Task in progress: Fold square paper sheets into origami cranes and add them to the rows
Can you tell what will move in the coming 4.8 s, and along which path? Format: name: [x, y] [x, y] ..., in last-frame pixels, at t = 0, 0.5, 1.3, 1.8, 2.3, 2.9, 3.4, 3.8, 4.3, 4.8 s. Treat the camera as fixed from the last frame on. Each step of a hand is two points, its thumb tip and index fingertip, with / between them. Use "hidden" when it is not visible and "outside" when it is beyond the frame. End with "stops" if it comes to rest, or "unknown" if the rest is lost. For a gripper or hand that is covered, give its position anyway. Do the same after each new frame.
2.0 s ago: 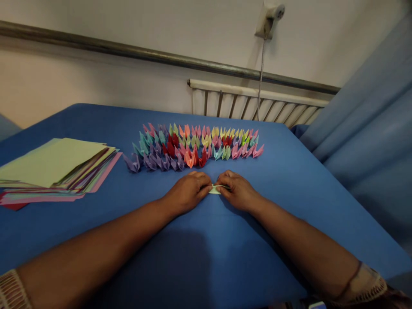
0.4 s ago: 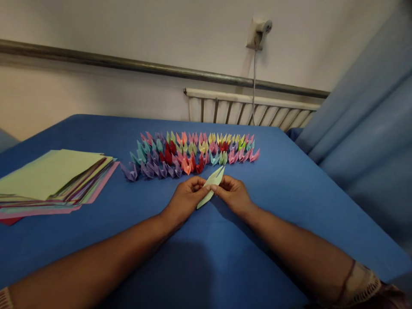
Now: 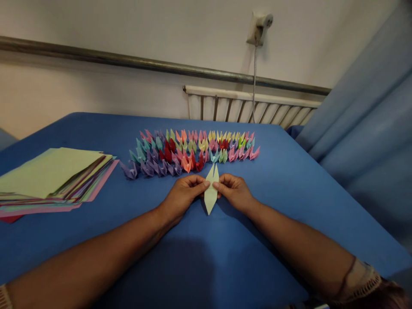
left hand: [212, 184]/[209, 188] [212, 186]/[207, 183] [210, 186]/[211, 180] [211, 183]/[207, 185] [214, 185]/[208, 184] [211, 185]/[207, 183] [215, 196]/[215, 189] [210, 183]/[210, 189] [211, 186]/[210, 174] [212, 188]/[213, 184]
right hand: [212, 184]/[217, 190] [214, 183]/[218, 187] [217, 181]/[216, 181] [213, 184]/[217, 184] [212, 186]/[219, 187] [214, 182]/[220, 187] [213, 188]/[216, 189] [215, 186]/[215, 182] [215, 184]/[221, 184] [217, 188]/[215, 182]

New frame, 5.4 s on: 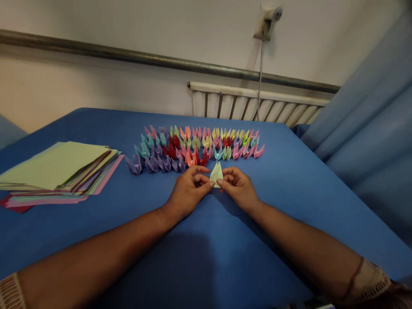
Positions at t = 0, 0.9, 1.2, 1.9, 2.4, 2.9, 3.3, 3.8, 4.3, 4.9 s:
left hand: [216, 183]/[210, 174] [215, 180]/[211, 180] [214, 180]/[211, 180] [220, 183]/[217, 179] [218, 183]/[214, 182] [218, 185]/[213, 183] [218, 183]/[214, 181] [217, 181]/[211, 183] [217, 183]/[213, 181] [217, 185]/[215, 181]
right hand: [216, 181]/[222, 177] [223, 176]/[219, 179] [218, 180]/[219, 180] [221, 180]/[220, 181] [219, 183]/[218, 183] [215, 185]/[217, 186] [217, 183]/[219, 189] [213, 185]/[216, 190] [221, 181]/[222, 182] [222, 184]/[219, 184]

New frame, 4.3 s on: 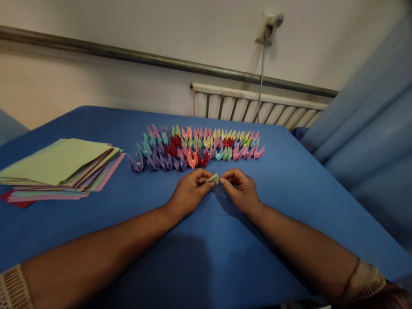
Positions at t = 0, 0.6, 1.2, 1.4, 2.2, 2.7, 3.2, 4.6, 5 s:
left hand: [218, 182]/[214, 180] [217, 184]/[215, 181] [217, 185]/[217, 182] [217, 183]/[216, 181] [212, 182]/[215, 179] [211, 183]/[215, 178] [214, 188]/[219, 187] [219, 182]/[218, 186] [222, 185]/[219, 190]

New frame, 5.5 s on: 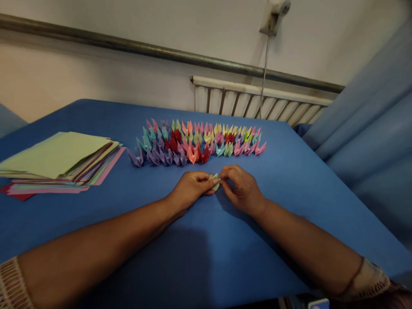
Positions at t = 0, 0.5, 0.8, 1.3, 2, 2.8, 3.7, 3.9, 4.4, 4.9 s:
left hand: [223, 181]/[219, 186] [221, 179]/[218, 181] [221, 179]/[218, 181] [220, 177]/[219, 179] [219, 175]/[216, 178] [217, 177]/[219, 176] [219, 183]/[220, 182] stops
right hand: [223, 182]/[219, 181] [223, 182]/[219, 181] [222, 183]/[218, 182] [222, 181]/[220, 183] [222, 181]/[219, 182] [221, 174]/[221, 181] [219, 180]/[222, 184] [220, 181]/[221, 184] stops

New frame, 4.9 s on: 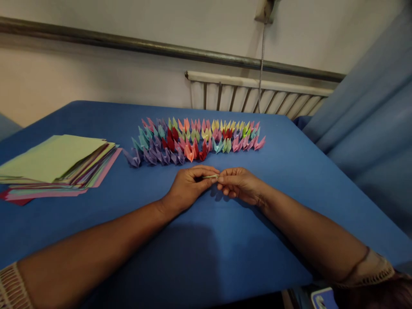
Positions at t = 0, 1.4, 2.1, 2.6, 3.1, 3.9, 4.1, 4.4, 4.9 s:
left hand: [219, 180]/[220, 179] [218, 174]/[216, 176] [218, 175]/[213, 178] [218, 176]/[216, 176] [217, 174]/[215, 174] [217, 177]/[212, 176] [217, 179]/[213, 178] [218, 180]/[216, 178] [218, 178]/[216, 180]

